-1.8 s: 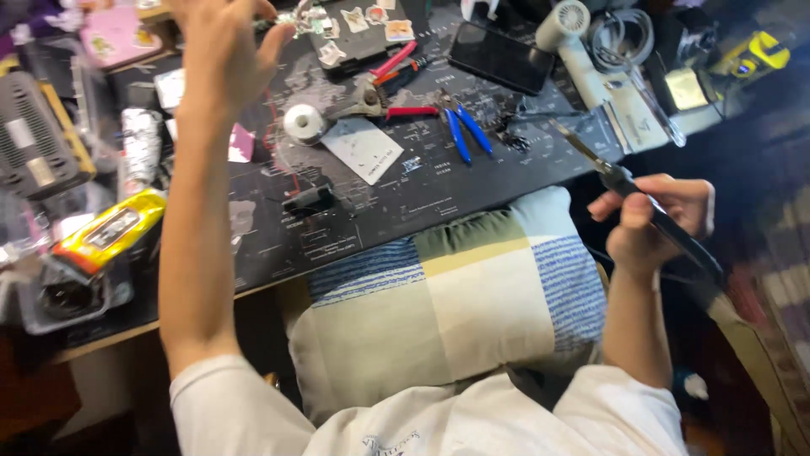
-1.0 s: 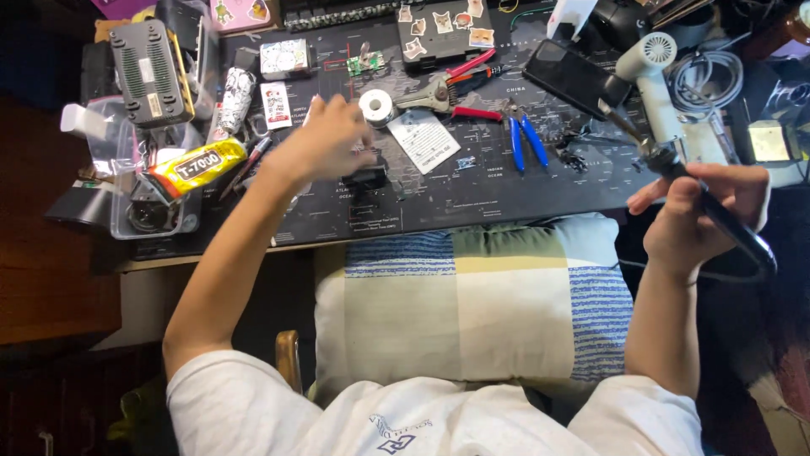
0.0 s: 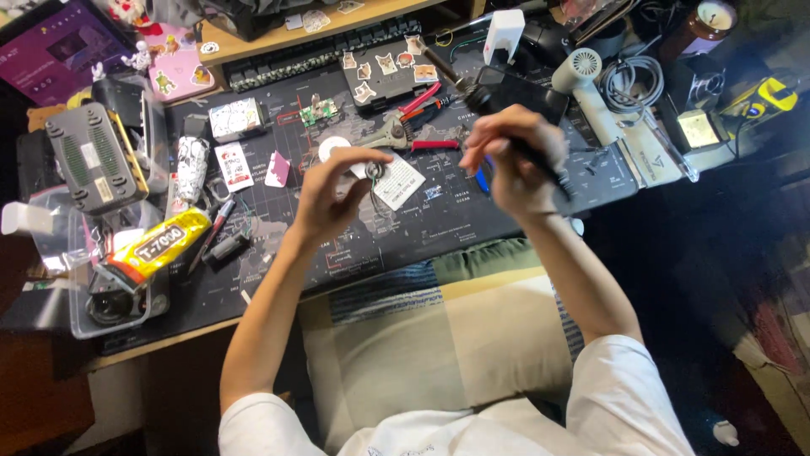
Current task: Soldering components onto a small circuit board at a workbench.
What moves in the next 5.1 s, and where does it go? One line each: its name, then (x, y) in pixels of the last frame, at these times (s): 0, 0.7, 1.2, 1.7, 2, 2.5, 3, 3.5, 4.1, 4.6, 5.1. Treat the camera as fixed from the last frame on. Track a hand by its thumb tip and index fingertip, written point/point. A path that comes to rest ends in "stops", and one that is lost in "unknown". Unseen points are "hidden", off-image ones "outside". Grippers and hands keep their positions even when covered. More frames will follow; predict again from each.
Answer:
black soldering iron: (496, 117) (422, 162) (421, 164) (427, 167) (439, 152) (444, 132) (439, 134) (430, 164) (454, 152) (489, 165) (476, 163)
gray cylindrical battery with wires: (373, 171) (392, 181) (391, 178) (392, 177) (411, 166) (421, 158) (417, 159) (396, 177) (393, 169) (401, 170) (401, 172)
short green wire: hidden (391, 238) (387, 239) (386, 233) (404, 209) hidden hidden hidden hidden hidden hidden
left hand: (379, 182)/(384, 160) (385, 192)/(386, 175) (382, 189)/(390, 189) (383, 190)/(385, 190) (374, 176)/(374, 175) (408, 191)/(400, 164) (406, 197)/(397, 172) (404, 188)/(388, 179) (390, 175)/(390, 177) (395, 179)/(398, 178) (395, 180)/(399, 177)
right hand: (483, 142)/(470, 138) (395, 191)/(415, 177) (396, 187)/(416, 180) (400, 187)/(422, 182) (411, 181)/(437, 173) (431, 155)/(451, 142) (421, 160)/(447, 145) (395, 193)/(423, 179) (450, 157)/(439, 156) (494, 157)/(491, 158) (476, 160)/(478, 160)

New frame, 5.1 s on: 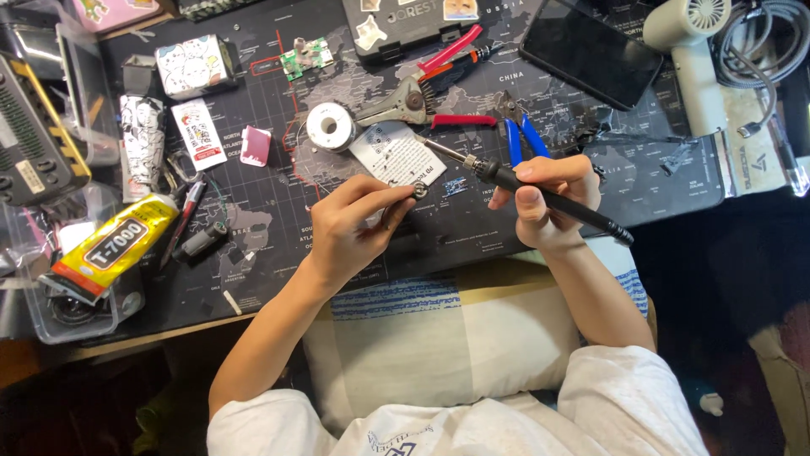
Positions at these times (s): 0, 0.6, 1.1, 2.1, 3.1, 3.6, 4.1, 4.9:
black soldering iron: (521, 186) (466, 177) (456, 165) (457, 174) (498, 210) (511, 234) (505, 222) (501, 207)
gray cylindrical battery with wires: (416, 191) (423, 191) (427, 189) (415, 206) (388, 211) (392, 209) stops
left hand: (407, 195)/(414, 195) (413, 194)/(417, 196) (415, 198)/(420, 194) (413, 220)/(414, 186) (379, 217)/(388, 225) (380, 215)/(388, 225) (383, 213)/(387, 225) (387, 210)/(381, 221)
right hand: (523, 186)/(523, 177) (448, 203)/(439, 200) (426, 198)/(434, 189) (425, 202)/(431, 190) (508, 218)/(504, 195) (496, 227)/(497, 224) (492, 214)/(496, 216) (495, 200)/(498, 204)

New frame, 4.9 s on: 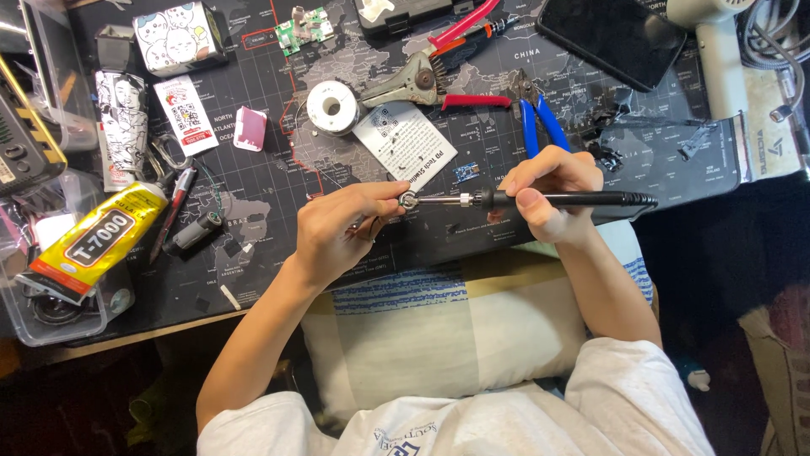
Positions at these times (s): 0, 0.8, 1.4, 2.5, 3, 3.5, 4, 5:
black soldering iron: (521, 199) (524, 200) (537, 178) (452, 182) (456, 186) (467, 186) (476, 186) (475, 190)
gray cylindrical battery with wires: (408, 200) (407, 199) (408, 193) (410, 195) (411, 195) (420, 186) (427, 185) (427, 203)
gray cylindrical battery with wires: (194, 232) (194, 232) (194, 232) (194, 232) (194, 232) (199, 236) (188, 250) (304, 251)
left hand: (399, 202)/(394, 214) (397, 201)/(393, 210) (400, 199)/(395, 208) (224, 62)/(230, 66) (165, 49)/(182, 41) (197, 226)/(171, 213) (216, 240)/(190, 229) (331, 239)/(308, 219)
right hand: (517, 191)/(517, 195) (514, 193)/(515, 196) (543, 189)/(528, 179) (411, 213)/(433, 193) (413, 213)/(437, 191) (418, 207)/(451, 181) (424, 205)/(462, 183) (424, 221)/(462, 199)

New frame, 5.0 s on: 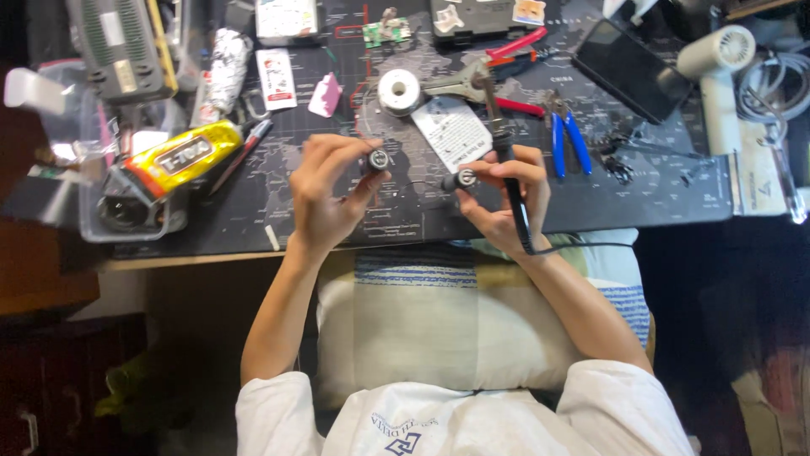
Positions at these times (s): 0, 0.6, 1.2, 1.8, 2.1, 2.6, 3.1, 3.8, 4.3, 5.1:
black soldering iron: (508, 165) (507, 164) (505, 156) (490, 152) (475, 149) (523, 177) (526, 170) (523, 177) (529, 179) (531, 179)
gray cylindrical battery with wires: (461, 180) (461, 179) (458, 178) (447, 182) (442, 172) (451, 178) stops
gray cylindrical battery with wires: (375, 162) (406, 141) (408, 140) (394, 128) (409, 132) (394, 135) (421, 139) (421, 147) (426, 157) (424, 155)
left hand: (389, 170)/(377, 148) (437, 158)/(399, 131) (431, 149)/(401, 117) (416, 128)/(399, 113) (416, 140)/(408, 114) (395, 149)/(390, 121) (404, 152)/(406, 115) (417, 161)/(416, 130) (417, 164)/(417, 146) (436, 171)/(427, 158)
right hand: (458, 190)/(496, 170) (466, 178)/(493, 169) (465, 178)/(493, 160) (457, 178)/(479, 158) (450, 170)/(461, 151) (530, 186)/(523, 172) (545, 174)/(538, 164) (543, 183)/(537, 174) (546, 178)/(537, 171) (548, 176)/(538, 171)

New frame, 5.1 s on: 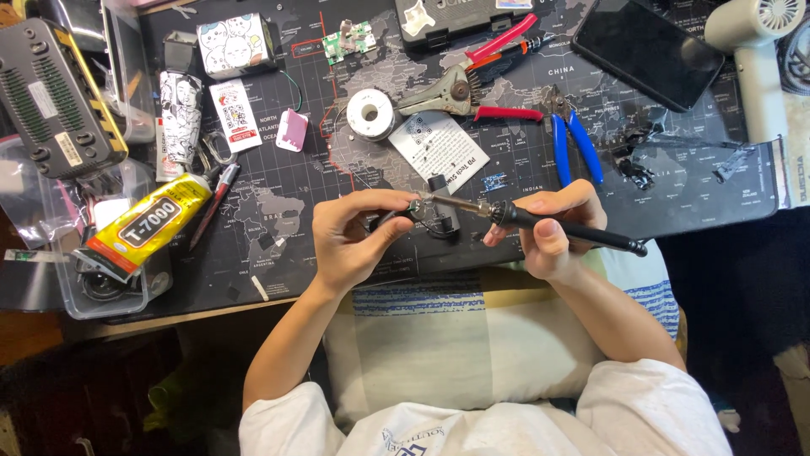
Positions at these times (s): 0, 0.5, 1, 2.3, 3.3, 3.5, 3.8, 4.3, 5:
black soldering iron: (529, 220) (533, 241) (522, 248) stops
left hand: (418, 220)/(406, 209) (402, 218)/(395, 217) (397, 221)/(390, 221) (393, 219)/(388, 221) (391, 218)/(386, 219) stops
right hand: (548, 221)/(538, 208) (547, 246)/(536, 232) (528, 255)/(526, 245) (528, 250)/(523, 239) (527, 249)/(526, 238) (526, 250)/(527, 238) stops

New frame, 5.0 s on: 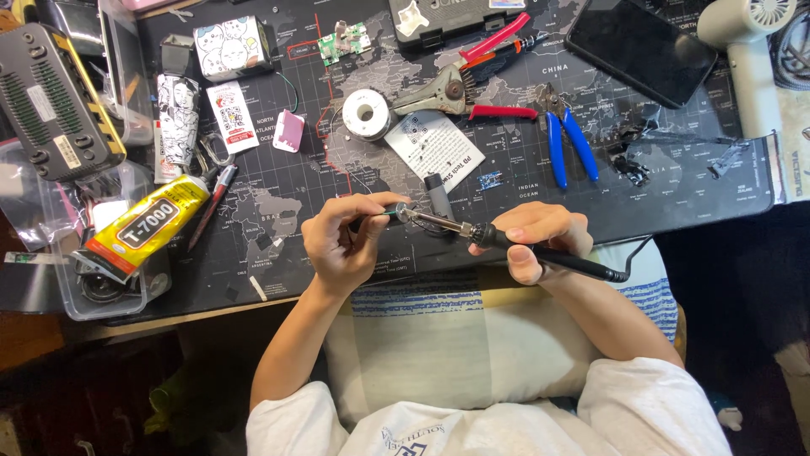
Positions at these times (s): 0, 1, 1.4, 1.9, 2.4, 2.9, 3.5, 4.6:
gray cylindrical battery with wires: (391, 215) (392, 213) (388, 210) (390, 212) (391, 224) (391, 227) (394, 227) (391, 237)
left hand: (382, 212)/(377, 213) (377, 203)/(372, 199) (374, 199)/(370, 196) (377, 201)/(373, 199) (379, 215)/(375, 216) (377, 223)/(374, 223) (379, 225)/(376, 223) (372, 220)/(371, 217)
right hand: (515, 247)/(516, 236) (500, 249)/(506, 242) (489, 251)/(491, 253) (491, 250)/(493, 255) (520, 239)/(518, 235) (515, 249)/(514, 244) (519, 245)/(519, 238) (521, 243)/(513, 239)

